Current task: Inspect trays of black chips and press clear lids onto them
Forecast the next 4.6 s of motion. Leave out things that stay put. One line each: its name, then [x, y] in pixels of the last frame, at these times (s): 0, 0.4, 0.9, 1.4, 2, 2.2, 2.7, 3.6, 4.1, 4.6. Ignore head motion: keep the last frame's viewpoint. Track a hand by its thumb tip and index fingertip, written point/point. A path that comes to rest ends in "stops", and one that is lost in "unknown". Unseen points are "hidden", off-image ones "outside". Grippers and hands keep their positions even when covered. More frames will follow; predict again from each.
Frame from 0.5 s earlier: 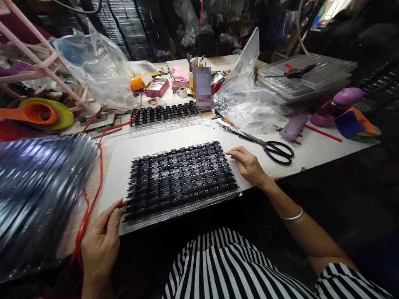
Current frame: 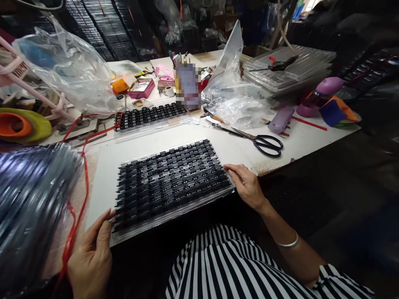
clear tray of black chips: [170, 183] [176, 196] [173, 203] [171, 180] [166, 182] [161, 182] [159, 185] [168, 178] stops
right hand: [231, 173]/[223, 167] [237, 183]/[229, 177] [235, 175]/[227, 167] [218, 159]/[218, 156] [212, 162]/[206, 160] [209, 160]/[201, 161] [211, 158]/[201, 158] [213, 160]/[205, 161] [212, 160]/[203, 160] [216, 164]/[210, 158]

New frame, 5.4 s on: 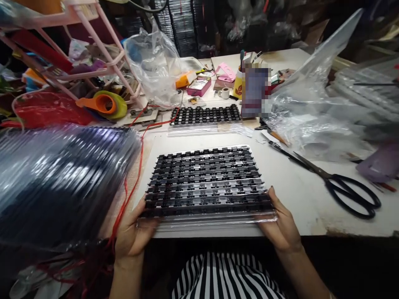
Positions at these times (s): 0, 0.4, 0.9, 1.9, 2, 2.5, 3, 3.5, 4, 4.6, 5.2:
clear tray of black chips: [205, 183] [208, 181] [209, 178] [207, 176] [208, 178] [208, 181] [202, 186] [206, 180] [207, 175] [209, 176] [212, 174]
left hand: [145, 203]/[146, 186] [144, 202]/[145, 186] [146, 201]/[146, 184] [143, 198]/[155, 191] [148, 197]/[159, 193] [150, 197]/[162, 188] [148, 202]/[154, 188] [148, 202]/[153, 188] [146, 203]/[151, 187] [143, 197]/[151, 185] [138, 198]/[149, 184]
right hand: [267, 186]/[257, 181] [268, 185]/[256, 177] [270, 187]/[257, 179] [274, 189]/[267, 178] [275, 188]/[267, 177] [274, 188]/[261, 179] [273, 190]/[264, 183] [273, 190]/[265, 180] [272, 190]/[264, 181] [274, 189]/[264, 183] [272, 195]/[261, 189]

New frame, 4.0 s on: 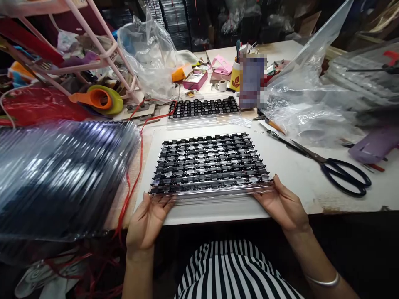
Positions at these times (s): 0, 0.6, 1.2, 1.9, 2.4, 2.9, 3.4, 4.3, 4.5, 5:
clear tray of black chips: [209, 163] [212, 162] [215, 160] [214, 162] [211, 169] stops
small black chip: hidden hidden hidden hidden hidden [261, 187] [248, 222] [243, 226] [247, 227] [244, 229]
left hand: [149, 194]/[154, 179] [146, 189]/[153, 178] [141, 190]/[151, 176] [141, 189]/[147, 174] [127, 189]/[145, 184] unknown
right hand: [271, 175]/[264, 166] [274, 173]/[264, 168] [272, 178]/[261, 173] [273, 178]/[259, 178] [269, 191]/[255, 186] [267, 189]/[265, 194] [261, 226]/[258, 231] [253, 230]/[261, 238] [250, 221]/[253, 225] [252, 221]/[253, 231]

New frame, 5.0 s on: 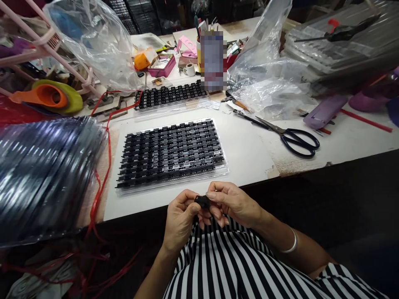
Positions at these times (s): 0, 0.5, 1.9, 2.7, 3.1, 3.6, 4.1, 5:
clear tray of black chips: [171, 152] [171, 152] [171, 152] [168, 177] [183, 164] [182, 162] [178, 159] [176, 152]
small black chip: [203, 201] [205, 201] [219, 162] hidden hidden hidden hidden hidden
left hand: [199, 204]/[201, 202] [205, 206]/[207, 200] [183, 200]/[186, 193] [144, 158]/[135, 146] [171, 134]/[169, 122] [116, 187]/[121, 176] [120, 155]/[127, 152] [100, 154]/[106, 144]
right hand: [208, 192]/[211, 201] [209, 204]/[206, 199] [223, 162]/[223, 163] [205, 204]/[191, 184] [171, 259]/[153, 226] [245, 154]/[242, 147] [227, 134]/[223, 128] [240, 120]/[231, 118]

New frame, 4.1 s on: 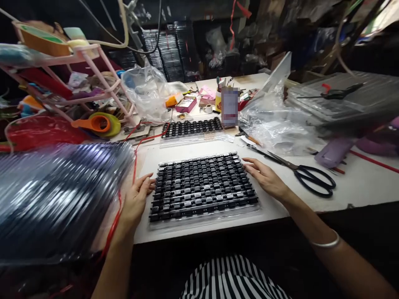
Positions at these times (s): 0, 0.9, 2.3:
left hand: [151, 178]/[154, 174] [137, 175]/[142, 167] [137, 176]/[140, 167]
right hand: [246, 166]/[241, 160] [259, 156]/[249, 153] [252, 163]/[249, 153]

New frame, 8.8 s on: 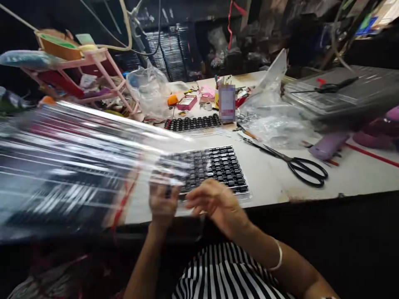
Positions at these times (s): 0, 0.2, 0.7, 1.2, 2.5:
right hand: [207, 186]/[205, 189] [238, 165]/[236, 155] [244, 164]/[246, 155] [234, 161]/[232, 151] [233, 150]/[229, 144]

